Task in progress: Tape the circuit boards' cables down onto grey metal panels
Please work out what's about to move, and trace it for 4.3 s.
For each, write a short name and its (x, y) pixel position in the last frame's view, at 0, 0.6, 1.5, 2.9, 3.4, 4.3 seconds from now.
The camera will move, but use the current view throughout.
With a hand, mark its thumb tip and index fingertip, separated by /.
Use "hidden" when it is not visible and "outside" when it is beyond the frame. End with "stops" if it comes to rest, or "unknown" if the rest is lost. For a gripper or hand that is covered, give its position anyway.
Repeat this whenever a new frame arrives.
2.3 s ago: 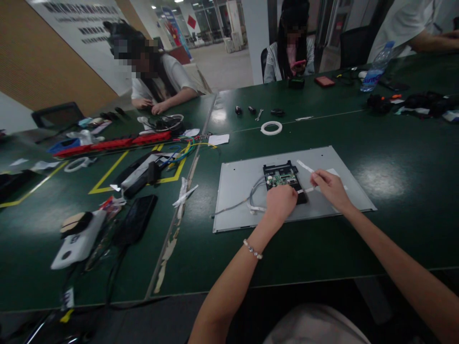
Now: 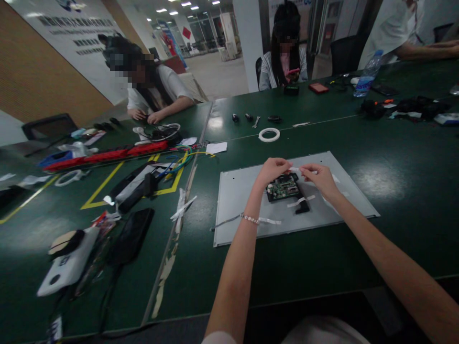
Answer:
left hand: (292, 164)/(291, 169) (283, 166)/(285, 169) (281, 168)/(281, 168) (280, 168)/(283, 171) (278, 173)/(284, 173) (274, 174)/(281, 173)
right hand: (301, 170)/(300, 170) (303, 172)/(301, 172) (301, 175)/(300, 173) (304, 178)/(298, 176) (304, 183)/(298, 179) (304, 192)/(302, 179)

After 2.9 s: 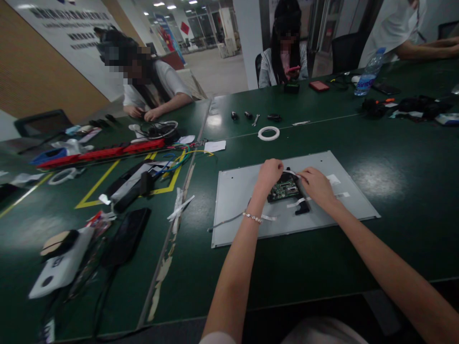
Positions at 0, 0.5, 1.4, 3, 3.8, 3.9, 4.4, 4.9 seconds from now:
left hand: (280, 168)/(282, 170) (277, 172)/(283, 172) (274, 173)/(280, 173) (278, 176)/(285, 176) (279, 178)/(285, 178) (280, 178)/(285, 178) (294, 181)/(289, 174) (294, 181)/(289, 174)
right hand: (303, 178)/(297, 176) (304, 183)/(298, 179) (304, 192)/(302, 179) (305, 188)/(300, 178) (300, 185)/(295, 174) stops

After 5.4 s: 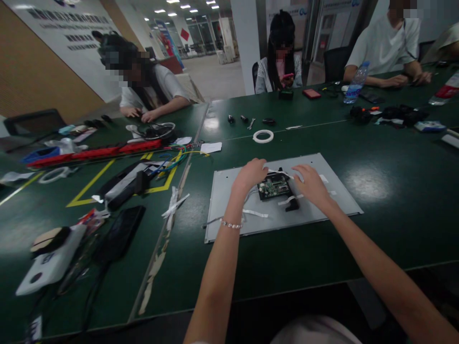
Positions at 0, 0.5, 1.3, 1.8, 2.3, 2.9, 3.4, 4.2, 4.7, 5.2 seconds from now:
white tape strip: (255, 213) (250, 213) (251, 211) (252, 206) (246, 196) (251, 187) (250, 194) (246, 188) (243, 192) (245, 193)
grey cable: (222, 217) (240, 199) (239, 199) (234, 202) (233, 205) (241, 199) (239, 199) stops
left hand: (266, 169)/(264, 168) (236, 184)/(240, 183) (242, 187)/(247, 187) (250, 196)/(250, 196) (251, 196)/(253, 193) (244, 207)/(243, 202) (238, 204)/(242, 201) (236, 201)/(245, 189) (238, 199)/(248, 188) (240, 200)/(248, 185)
right hand: (296, 175)/(291, 169) (271, 223)/(260, 219) (269, 213)/(265, 215) (267, 213)/(258, 206) (255, 202)/(253, 200) (260, 194)/(259, 183) (256, 202)/(251, 198) (255, 196)/(247, 192) (252, 203)/(245, 199) (244, 220)/(245, 202)

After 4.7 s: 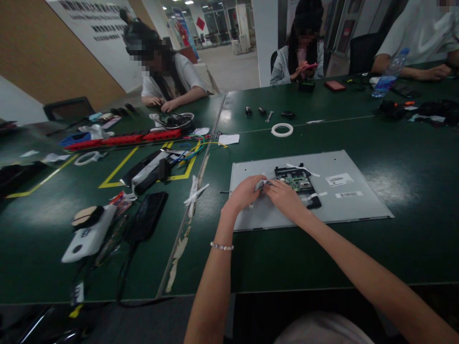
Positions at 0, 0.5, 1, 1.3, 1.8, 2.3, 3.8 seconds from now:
left hand: (257, 190)/(267, 180) (259, 191)/(267, 177) (259, 192)/(268, 178) (260, 192)/(268, 178) (263, 193)/(267, 177) (268, 199)/(267, 176) (269, 201)/(266, 175)
right hand: (271, 195)/(263, 190) (263, 211)/(264, 193) (265, 226)/(267, 202) (265, 223)/(267, 202) (267, 221)/(267, 204) (269, 219)/(267, 210) (272, 216)/(269, 217)

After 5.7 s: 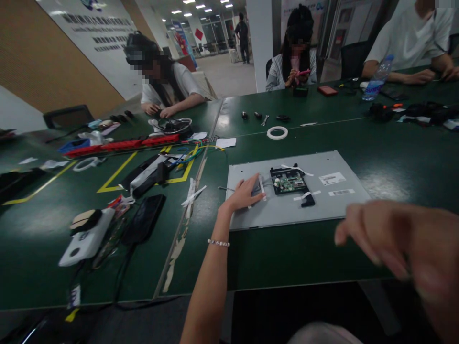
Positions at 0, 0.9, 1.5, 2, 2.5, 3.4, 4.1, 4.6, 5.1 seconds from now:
white tape strip: (297, 169) (297, 169) (297, 169) (297, 169) (294, 168) (294, 167) (294, 168) (296, 163) (300, 158)

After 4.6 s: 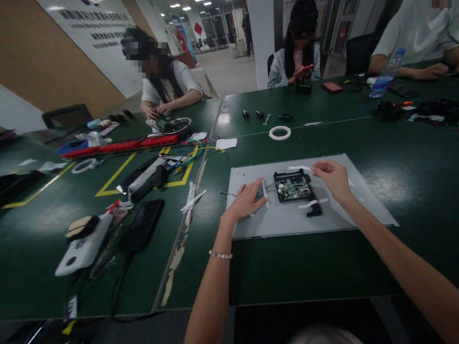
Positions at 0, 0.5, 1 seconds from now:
left hand: (266, 199)/(264, 179) (268, 200)/(265, 179) (283, 182)/(284, 168)
right hand: (314, 167)/(316, 166) (319, 169)/(319, 166) (313, 176)/(313, 175)

